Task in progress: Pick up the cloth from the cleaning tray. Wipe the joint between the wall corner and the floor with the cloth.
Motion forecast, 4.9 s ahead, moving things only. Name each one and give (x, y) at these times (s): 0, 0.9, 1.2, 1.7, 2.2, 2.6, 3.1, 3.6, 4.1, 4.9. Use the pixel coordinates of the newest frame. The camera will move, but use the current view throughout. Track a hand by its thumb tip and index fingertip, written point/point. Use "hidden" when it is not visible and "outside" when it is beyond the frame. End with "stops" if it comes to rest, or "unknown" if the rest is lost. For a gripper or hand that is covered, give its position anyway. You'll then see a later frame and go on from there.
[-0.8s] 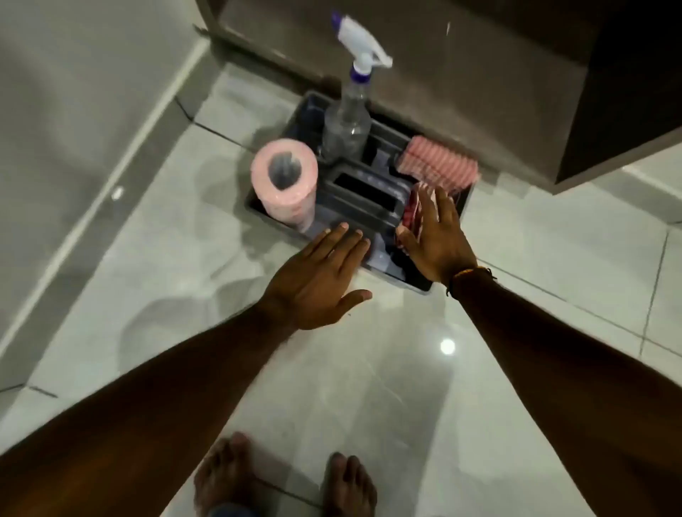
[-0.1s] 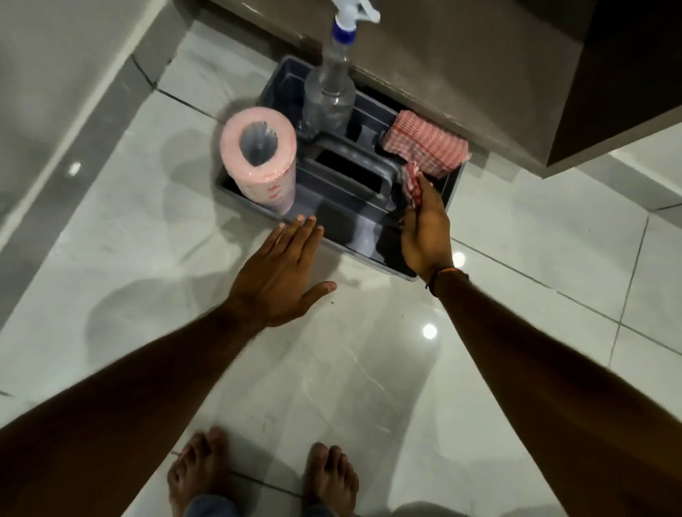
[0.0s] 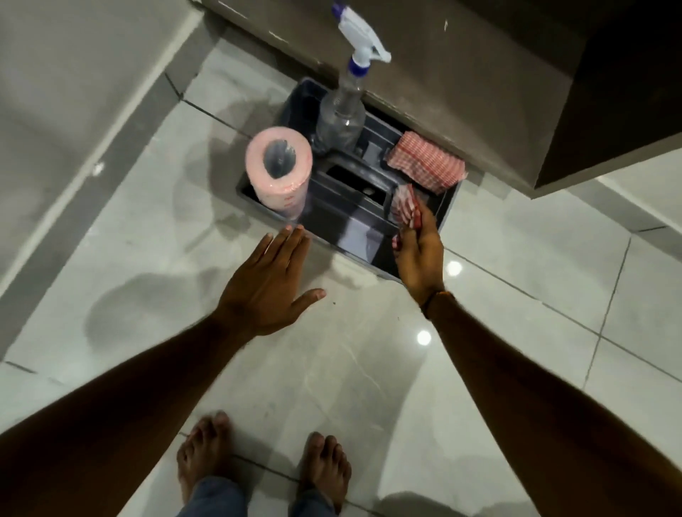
small red and white checked cloth: (405, 209) (151, 255) (168, 252) (179, 118) (71, 265) (60, 276) (163, 129) (84, 242) (54, 284) (166, 127)
left hand: (324, 286)/(302, 234) (109, 364)/(60, 345) (132, 353)/(72, 336) (130, 348)/(73, 330) (129, 347)/(67, 334) (128, 347)/(68, 334) (128, 348)/(65, 335) (126, 348)/(65, 338) (117, 355)/(53, 346) (110, 351)/(44, 344)
right hand: (407, 234)/(414, 201) (168, 275)/(156, 244) (171, 280)/(157, 251) (177, 141)/(170, 105) (88, 294)/(54, 272) (76, 303)/(45, 284) (168, 150)/(146, 138) (99, 264)/(70, 245) (77, 308)/(40, 293) (177, 151)/(157, 131)

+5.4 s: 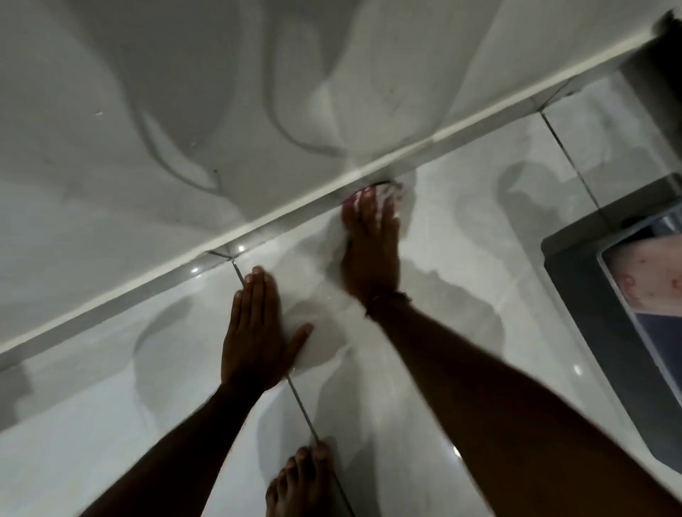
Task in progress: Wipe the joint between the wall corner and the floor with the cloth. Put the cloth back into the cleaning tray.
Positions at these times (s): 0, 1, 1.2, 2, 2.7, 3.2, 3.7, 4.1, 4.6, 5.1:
small red and white checked cloth: (373, 205) (458, 163) (527, 132) (279, 249) (436, 172) (553, 123) (310, 235) (288, 261) outside outside
left hand: (308, 323)/(264, 275) (302, 326)/(252, 280) (302, 326)/(252, 279) (297, 333)/(259, 282) (304, 326)/(254, 279) (303, 326)/(252, 277) (301, 320)/(256, 275) (300, 336)/(246, 285) (635, 492)/(576, 346) outside
right hand: (363, 236)/(356, 197) (451, 197)/(435, 161) (516, 160)/(502, 145) (260, 288)/(257, 254) (435, 205)/(417, 173) (532, 138)/(536, 112) (300, 268)/(289, 228) (307, 284)/(276, 263) outside outside

